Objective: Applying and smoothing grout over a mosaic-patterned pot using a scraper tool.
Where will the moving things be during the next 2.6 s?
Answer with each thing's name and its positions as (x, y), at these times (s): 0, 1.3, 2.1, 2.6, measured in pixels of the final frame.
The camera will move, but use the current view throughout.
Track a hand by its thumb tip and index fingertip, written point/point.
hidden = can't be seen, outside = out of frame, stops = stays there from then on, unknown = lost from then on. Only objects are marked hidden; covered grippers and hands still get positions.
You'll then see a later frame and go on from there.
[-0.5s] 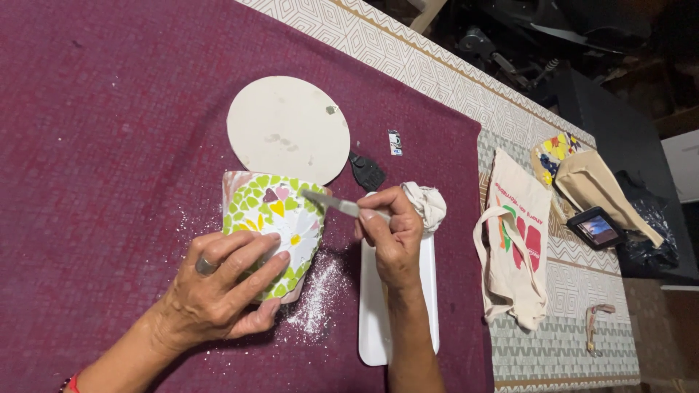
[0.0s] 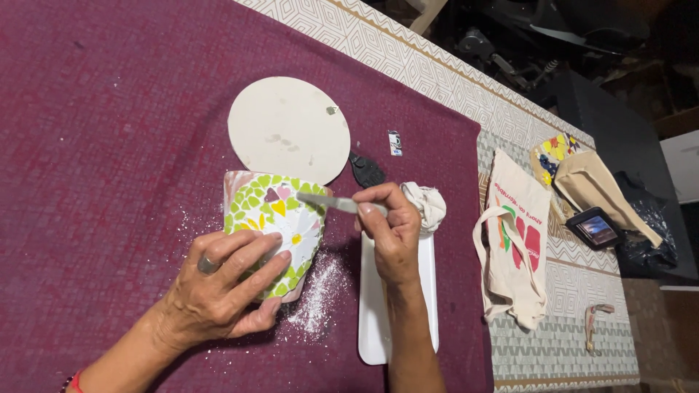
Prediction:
mosaic flower pot: (273, 231) (257, 236) stops
metal scraper tool: (340, 204) (312, 236) (338, 204) (322, 201)
left hand: (280, 295)/(284, 257) (283, 285)/(246, 253) (280, 285)/(249, 249) (281, 289)/(255, 244)
right hand: (363, 206)/(357, 201) (335, 243)/(327, 234) (353, 219)/(349, 207) (335, 210)/(329, 194)

